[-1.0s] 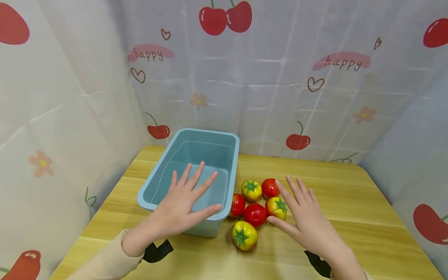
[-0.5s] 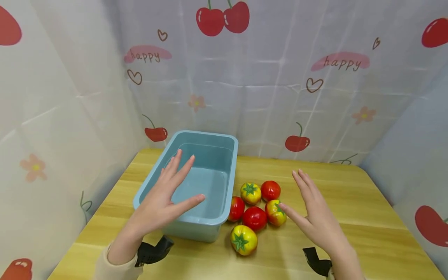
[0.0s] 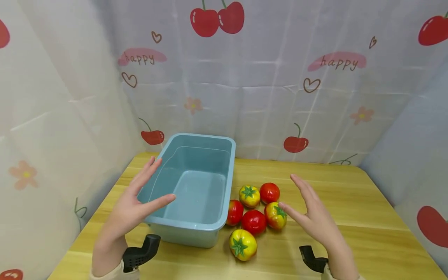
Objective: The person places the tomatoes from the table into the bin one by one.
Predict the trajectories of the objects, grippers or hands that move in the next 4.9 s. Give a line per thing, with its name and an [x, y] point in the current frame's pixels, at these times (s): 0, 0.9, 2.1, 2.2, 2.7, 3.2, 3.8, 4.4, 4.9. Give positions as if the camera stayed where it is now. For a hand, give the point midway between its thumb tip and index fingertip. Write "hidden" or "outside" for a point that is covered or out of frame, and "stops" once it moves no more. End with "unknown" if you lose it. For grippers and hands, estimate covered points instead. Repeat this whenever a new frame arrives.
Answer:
yellow-red tomato: [276, 215] [276, 215] [275, 214] [275, 214] [276, 215] [281, 208] [275, 196] [258, 183] [234, 184]
left hand: [169, 179] [152, 192] stops
right hand: [286, 190] [281, 205] [277, 212] [277, 213] [278, 214] [284, 207] [279, 195] [262, 183] [239, 184]

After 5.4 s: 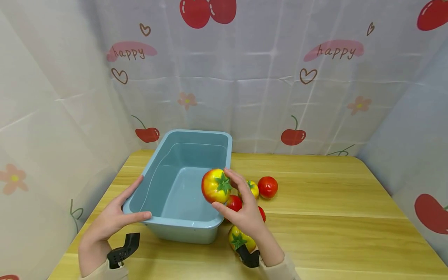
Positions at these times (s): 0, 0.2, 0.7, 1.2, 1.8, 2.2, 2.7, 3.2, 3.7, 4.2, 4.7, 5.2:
yellow-red tomato: [216, 187] [206, 193] [181, 216] stops
red tomato: [267, 187] [267, 187] [267, 187] [267, 187] [267, 187] [267, 187] [267, 187] [266, 187] [267, 186] [268, 183] [267, 178] [267, 174]
right hand: [221, 187] [222, 187] [235, 180] [251, 174] [267, 170] [273, 172] [271, 179] [270, 183] [271, 183] [271, 180] [272, 175] [272, 172]

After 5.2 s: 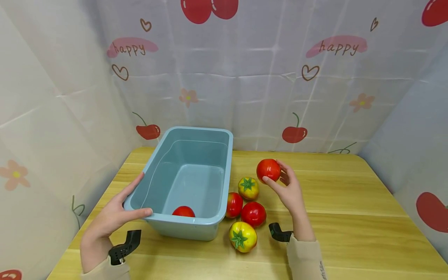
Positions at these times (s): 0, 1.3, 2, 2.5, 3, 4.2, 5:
red tomato: [268, 171] [246, 175] [223, 185] [214, 189] [207, 212] stops
right hand: [273, 169] [250, 176] [229, 185] [218, 189] [218, 190] [254, 172] [256, 178]

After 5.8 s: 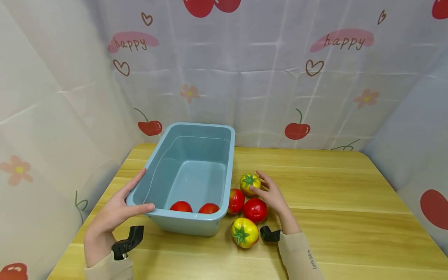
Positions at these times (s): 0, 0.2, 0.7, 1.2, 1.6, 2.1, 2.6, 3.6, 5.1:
yellow-red tomato: [250, 184] [250, 184] [250, 183] [252, 182] [254, 178] [256, 172] [256, 169] [251, 171] [227, 181]
right hand: [256, 179] [255, 180] [253, 181] [255, 179] [257, 175] [260, 170] [260, 168] [255, 169] [234, 179]

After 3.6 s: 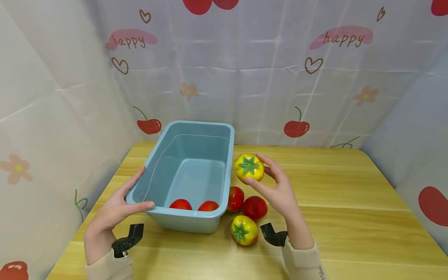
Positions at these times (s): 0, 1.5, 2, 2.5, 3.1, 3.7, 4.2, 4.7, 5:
yellow-red tomato: [249, 168] [228, 178] [222, 181] [188, 183] stops
right hand: [254, 167] [233, 177] [229, 179] [238, 174] [249, 170] [255, 174] [253, 182] [252, 186] [253, 191]

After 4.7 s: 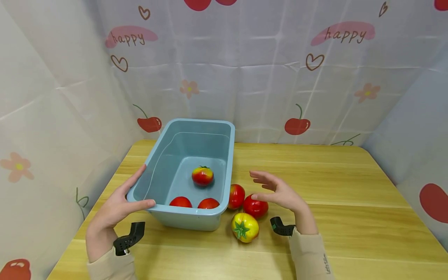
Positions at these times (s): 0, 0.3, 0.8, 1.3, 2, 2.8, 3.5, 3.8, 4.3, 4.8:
deep red tomato: [255, 205] [255, 205] [255, 205] [255, 205] [257, 203] [260, 196] [261, 190] [262, 188] [260, 181] [255, 177]
right hand: [253, 184] [253, 189] [253, 195] [252, 198] [253, 198] [256, 190] [258, 185] [258, 183] [259, 176] [256, 170]

